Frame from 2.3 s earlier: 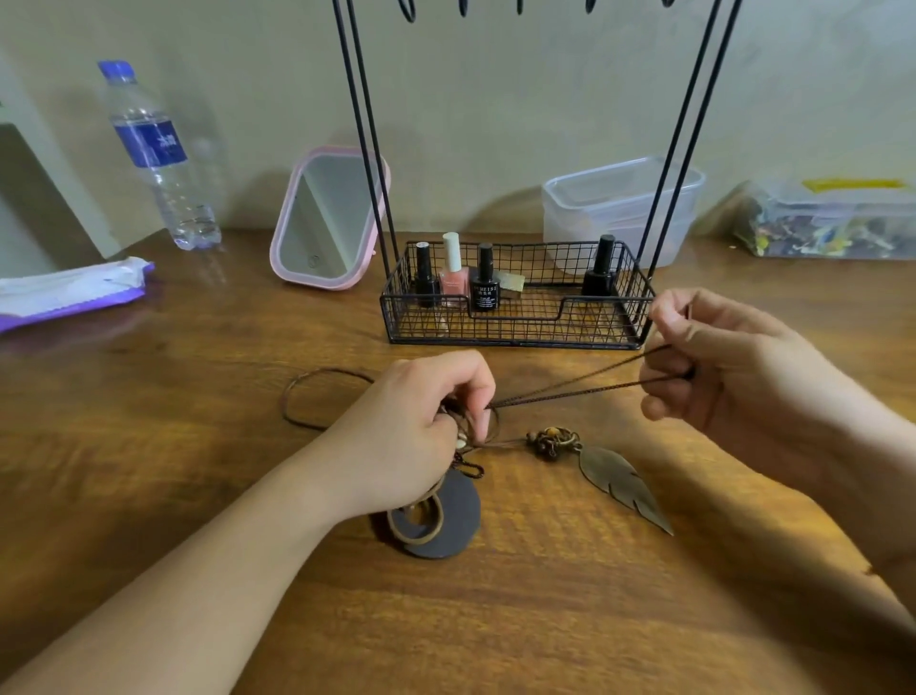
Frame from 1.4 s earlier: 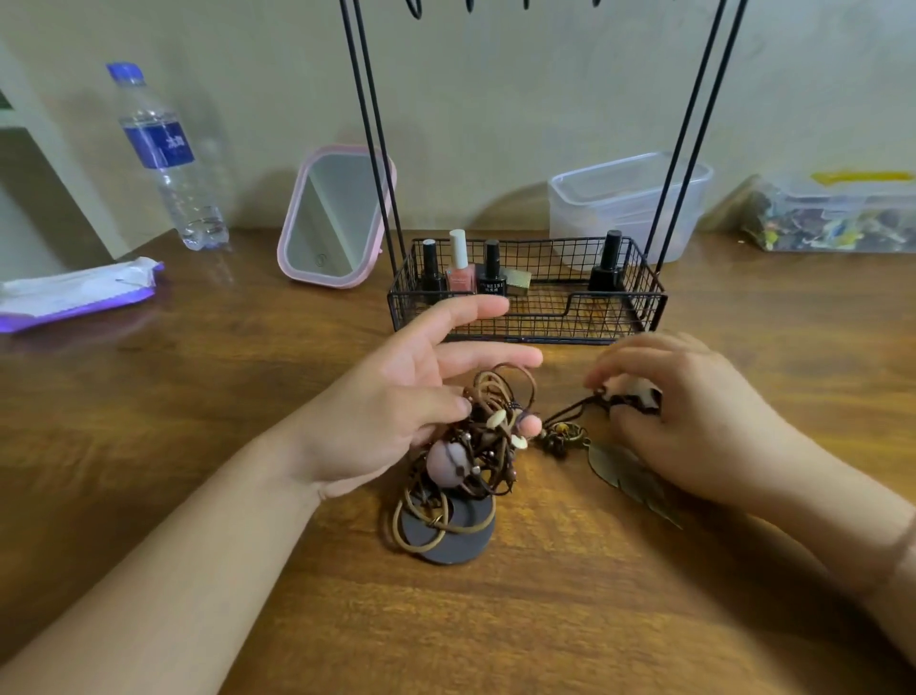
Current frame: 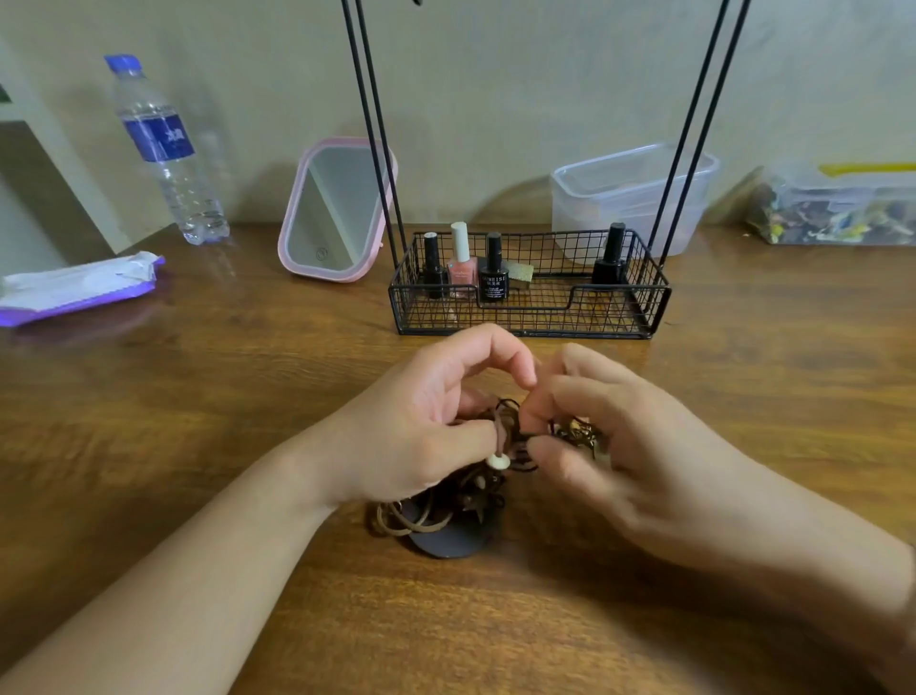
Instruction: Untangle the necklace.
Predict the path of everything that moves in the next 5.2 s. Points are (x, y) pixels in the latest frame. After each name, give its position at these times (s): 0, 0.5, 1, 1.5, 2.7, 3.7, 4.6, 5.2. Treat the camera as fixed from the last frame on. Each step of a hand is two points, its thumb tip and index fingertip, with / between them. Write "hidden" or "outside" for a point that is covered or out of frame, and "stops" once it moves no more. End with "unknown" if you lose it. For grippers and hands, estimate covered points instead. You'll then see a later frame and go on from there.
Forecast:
tangled bunch of necklaces: (469, 484) (468, 469) (491, 485) (480, 468) (471, 452) (491, 457) (499, 476) (497, 495)
left hand: (503, 435)/(537, 394) (501, 416)/(532, 403) (531, 437)/(569, 390) (521, 415)/(555, 355) (503, 403)/(506, 372) (512, 412)/(515, 416) (545, 459)/(532, 445) (545, 482)/(527, 459)
right hand: (532, 456)/(529, 457) (701, 313)/(668, 353) (640, 286)/(634, 298) (615, 347)/(616, 358) unknown

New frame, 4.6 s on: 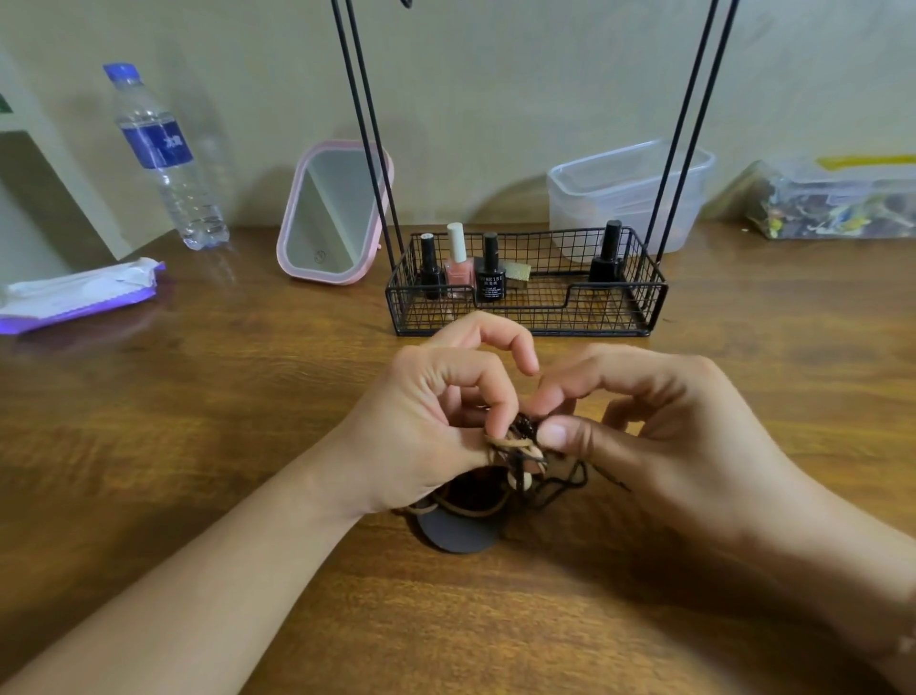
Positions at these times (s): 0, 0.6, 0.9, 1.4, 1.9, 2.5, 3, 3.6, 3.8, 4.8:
tangled bunch of necklaces: (494, 476) (494, 494) (507, 482) (531, 481) (536, 443) (565, 423) (557, 443) (557, 440) (547, 431) (549, 448)
left hand: (541, 458)/(526, 444) (542, 481)/(522, 458) (534, 449)/(531, 438) (566, 424)/(558, 430) (534, 374)/(533, 389) (488, 332)/(508, 381) (540, 361)/(539, 348) (530, 386)/(527, 368) (487, 374)/(508, 357) (535, 396)/(534, 409)
right hand: (533, 434)/(531, 424) (544, 447)/(525, 445) (568, 442)/(556, 440) (553, 374)/(569, 385) (612, 305)/(588, 349) (601, 352)/(609, 401) (546, 380)/(540, 397) (552, 369)/(557, 405) (555, 357)/(568, 404) (546, 368)/(547, 404)

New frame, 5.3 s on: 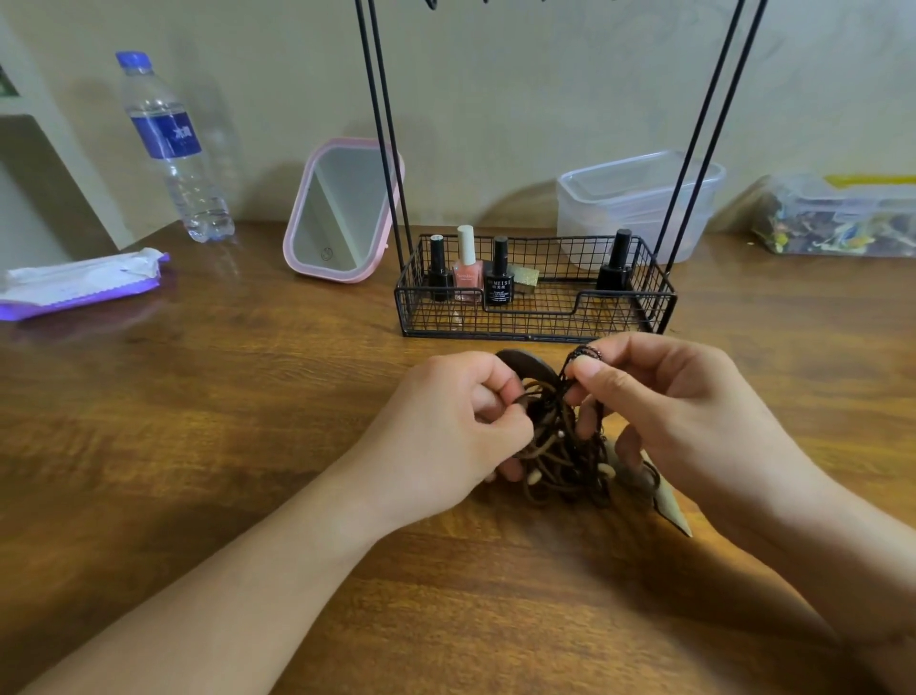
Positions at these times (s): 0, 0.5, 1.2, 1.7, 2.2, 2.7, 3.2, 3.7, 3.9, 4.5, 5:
tangled bunch of necklaces: (558, 437) (554, 438) (546, 434) (548, 429) (549, 428) (551, 430) (547, 426) (555, 439) (564, 431) (512, 422) (477, 416)
left hand: (522, 411)/(529, 418) (527, 425)/(534, 390) (508, 409)/(531, 381) (511, 378)/(548, 365) (530, 376)/(539, 354) (515, 394)/(538, 384) (510, 384)/(536, 369) (532, 391)/(555, 330) (544, 391)/(527, 274) (464, 333)/(480, 264) (422, 322)/(396, 259)
right hand: (571, 358)/(559, 380) (573, 367)/(557, 389) (594, 363)/(571, 378) (608, 352)/(586, 362) (612, 348)/(588, 357) (614, 348)/(594, 352) (619, 359)/(598, 363) (600, 390)/(585, 423) (607, 368)/(599, 387) (671, 302)/(684, 346) (668, 415)/(697, 443)

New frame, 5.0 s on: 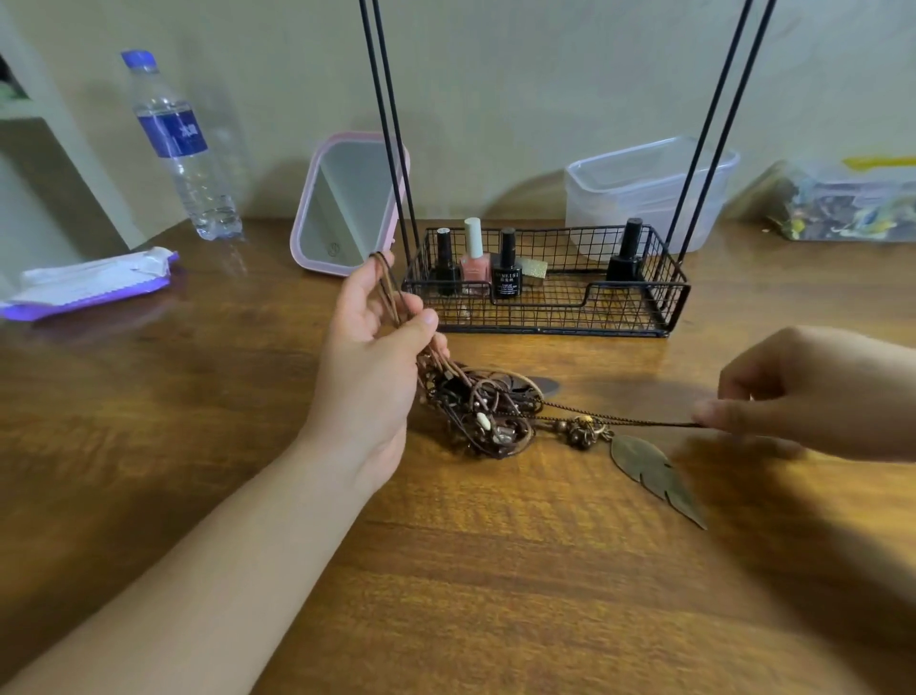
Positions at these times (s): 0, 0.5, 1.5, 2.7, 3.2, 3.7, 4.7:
tangled bunch of necklaces: (487, 410) (485, 418) (497, 407) (458, 371) (472, 370) (493, 382) (560, 421)
left hand: (430, 316)/(402, 252) (467, 326)/(447, 298) (484, 362)/(476, 399) (436, 318)/(471, 327) (453, 322)/(487, 332) (477, 345)/(508, 363) (543, 342)/(573, 358)
right hand: (682, 407)/(712, 436) (677, 426)/(695, 409) (593, 411)/(592, 412) (621, 539)/(616, 515) (629, 558)/(639, 451) (528, 511)/(526, 327) (560, 410)/(544, 385)

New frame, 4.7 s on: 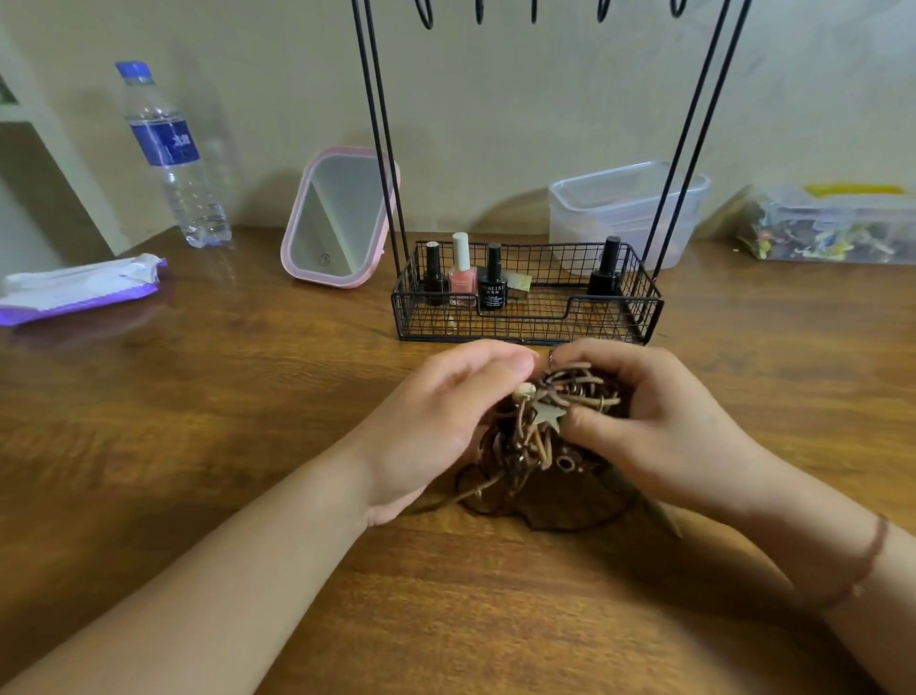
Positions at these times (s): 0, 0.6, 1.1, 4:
tangled bunch of necklaces: (541, 427) (596, 418) hidden hidden
left hand: (526, 352)/(554, 368) (524, 327)/(617, 353) unknown
right hand: (542, 416)/(527, 392) (581, 361)/(552, 367) unknown

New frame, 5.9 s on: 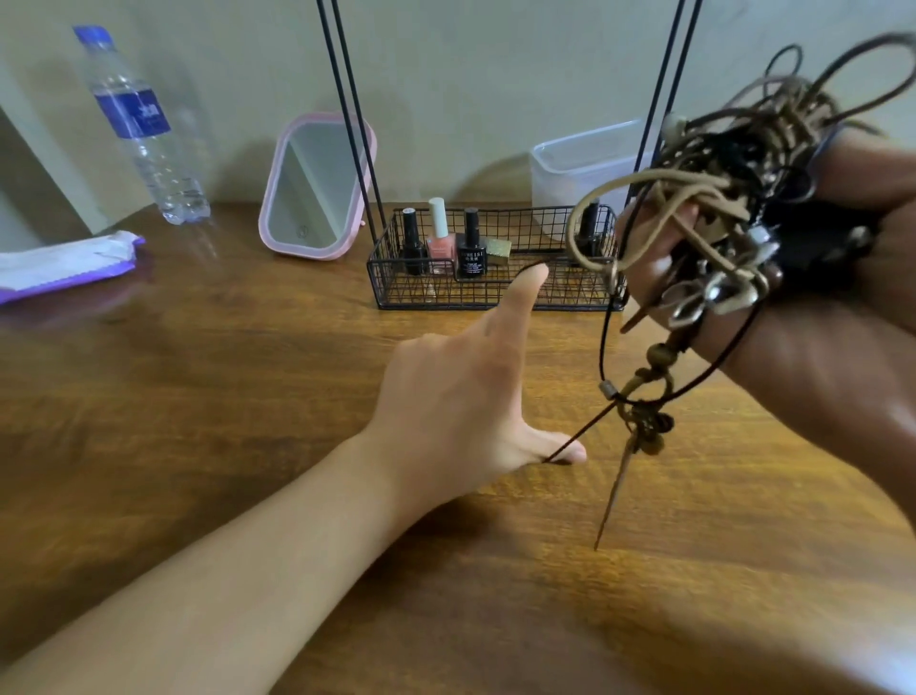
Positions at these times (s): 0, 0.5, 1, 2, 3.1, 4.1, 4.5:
tangled bunch of necklaces: hidden hidden hidden (647, 386) (616, 419) (601, 384) (579, 374)

